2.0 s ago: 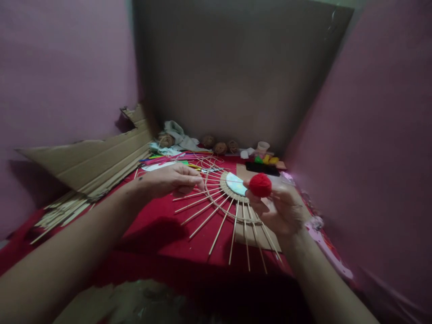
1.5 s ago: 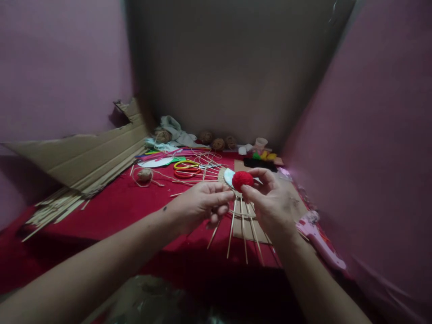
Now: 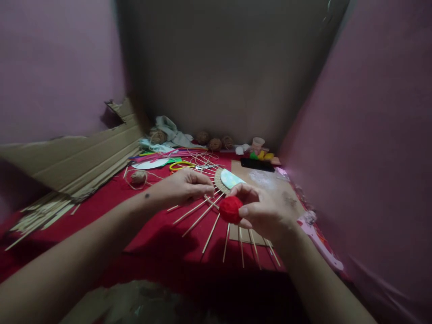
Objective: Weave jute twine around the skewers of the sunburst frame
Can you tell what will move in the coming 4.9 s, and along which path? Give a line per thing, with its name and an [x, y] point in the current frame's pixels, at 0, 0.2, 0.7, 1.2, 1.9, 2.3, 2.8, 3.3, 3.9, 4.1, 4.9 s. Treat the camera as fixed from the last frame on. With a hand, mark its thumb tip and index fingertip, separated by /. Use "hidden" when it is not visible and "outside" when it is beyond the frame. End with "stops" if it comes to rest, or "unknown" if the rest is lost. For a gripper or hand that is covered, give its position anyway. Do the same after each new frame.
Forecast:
red yarn ball: [231, 210] [231, 201] [246, 142] [242, 144] [236, 147] stops
sunburst skewer frame: [222, 189] [222, 189] [222, 189] [222, 189] [223, 189] [225, 191] [226, 191] [227, 190] [229, 189] [228, 188] [214, 172]
pink glue gun: [317, 238] [317, 238] [317, 238] [317, 238] [317, 238] [317, 238] [317, 238] [291, 216] [306, 224] stops
left hand: [220, 196]/[213, 205] [213, 181]/[204, 191] [184, 169]/[179, 175] [184, 169]/[181, 174] [185, 178]/[185, 177] [192, 187]/[190, 189] [189, 186]/[187, 189] [193, 184]/[192, 186] [197, 189]/[199, 185] [197, 188]/[200, 180] [182, 175]/[184, 171]
right hand: [239, 209]/[236, 196] [236, 201]/[234, 189] [243, 134]/[242, 136] unknown

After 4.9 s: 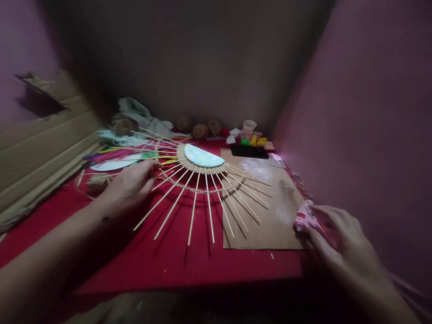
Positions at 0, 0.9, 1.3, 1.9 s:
sunburst skewer frame: [198, 168] [193, 175] stops
jute twine strand: hidden [182, 193] [169, 187] [134, 200]
left hand: [156, 176]/[160, 169] [158, 183]/[160, 182] [155, 179]/[160, 177] [191, 202]/[193, 203]
right hand: [306, 224]/[303, 209] [216, 188]/[214, 193] [213, 192]/[216, 198] [229, 186]/[222, 188]

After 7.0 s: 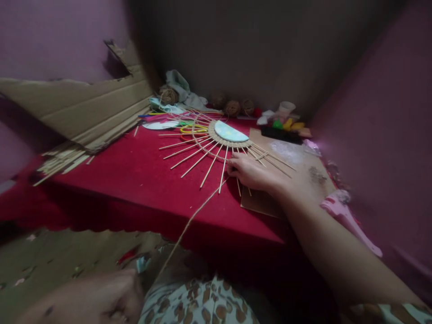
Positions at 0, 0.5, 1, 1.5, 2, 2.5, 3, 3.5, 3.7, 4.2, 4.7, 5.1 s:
jute twine strand: hidden hidden hidden [231, 96] [230, 125] [229, 127] [227, 133] [225, 131] [225, 132] [219, 159] [212, 161] [208, 166]
right hand: [233, 172]/[235, 176] [234, 172]/[232, 177] [229, 169]/[227, 174] [232, 172]/[234, 171] [228, 172]/[234, 172] [229, 168]/[229, 175] [243, 156]/[236, 155] [255, 154]/[244, 153] [264, 143]/[254, 140] [233, 153]/[225, 152] [220, 157]/[212, 159] [228, 160]/[214, 154]

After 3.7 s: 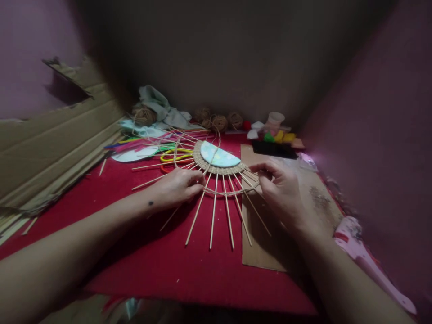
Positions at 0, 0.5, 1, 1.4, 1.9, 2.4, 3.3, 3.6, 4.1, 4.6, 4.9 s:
sunburst skewer frame: [215, 168] [211, 171] [210, 171] [209, 171] [207, 172] [209, 173] [209, 171] [207, 173] stops
jute twine strand: [215, 155] [211, 189] [204, 191] [199, 200] [202, 197] [200, 211] [182, 203] [186, 180] [186, 179] [179, 179] [176, 179]
left hand: [202, 187]/[202, 191] [201, 187]/[203, 190] [196, 191]/[194, 195] [185, 200]/[181, 209] [184, 197]/[182, 204] [185, 233]/[183, 244] [155, 204]/[143, 208] [158, 176]/[156, 176] [165, 175]/[162, 179] [163, 178]/[158, 184] [156, 179]/[152, 184]
right hand: [263, 174]/[250, 172] [227, 189]/[218, 191] [212, 193]/[203, 198] [222, 196]/[205, 192] [214, 193]/[212, 191] [214, 197]/[208, 203] [216, 199]/[207, 204] [213, 198]/[202, 197] [210, 195]/[196, 195] [187, 187]/[182, 196] [189, 188]/[182, 195]

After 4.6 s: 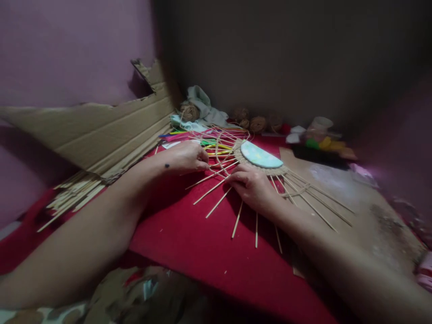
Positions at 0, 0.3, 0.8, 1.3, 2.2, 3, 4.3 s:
sunburst skewer frame: [251, 167] [251, 168] [253, 168] [253, 169] [253, 169] [262, 172] [264, 175]
jute twine strand: [216, 173] [213, 171] [211, 196] [210, 192] [216, 162] [221, 171] [214, 189]
left hand: [209, 168]/[203, 172] [205, 167]/[199, 171] [195, 208]/[190, 216] [191, 203]/[185, 209] [206, 154]/[204, 156] [212, 164]/[207, 170] [194, 195]/[189, 200]
right hand: [231, 180]/[225, 187] [232, 181]/[224, 187] [236, 190]/[231, 195] [238, 186]/[234, 191] [241, 192]/[235, 197] [246, 182]/[238, 186] [235, 182]/[236, 190]

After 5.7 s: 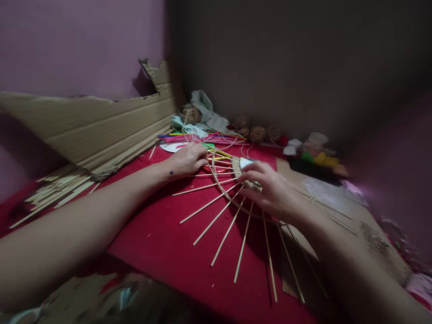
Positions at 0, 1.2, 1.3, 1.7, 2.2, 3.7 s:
jute twine strand: [213, 171] [213, 174] [214, 175] [216, 177] [207, 188] [196, 185]
left hand: [207, 160]/[203, 164] [208, 168]/[204, 172] [207, 167]/[203, 171] [209, 164]/[205, 166] [199, 183]/[190, 184] [173, 187]/[164, 191]
right hand: [243, 190]/[240, 188] [250, 177]/[242, 176] [246, 178]/[240, 179] [241, 180]/[234, 180] [226, 191]/[217, 195] [220, 189]/[216, 194]

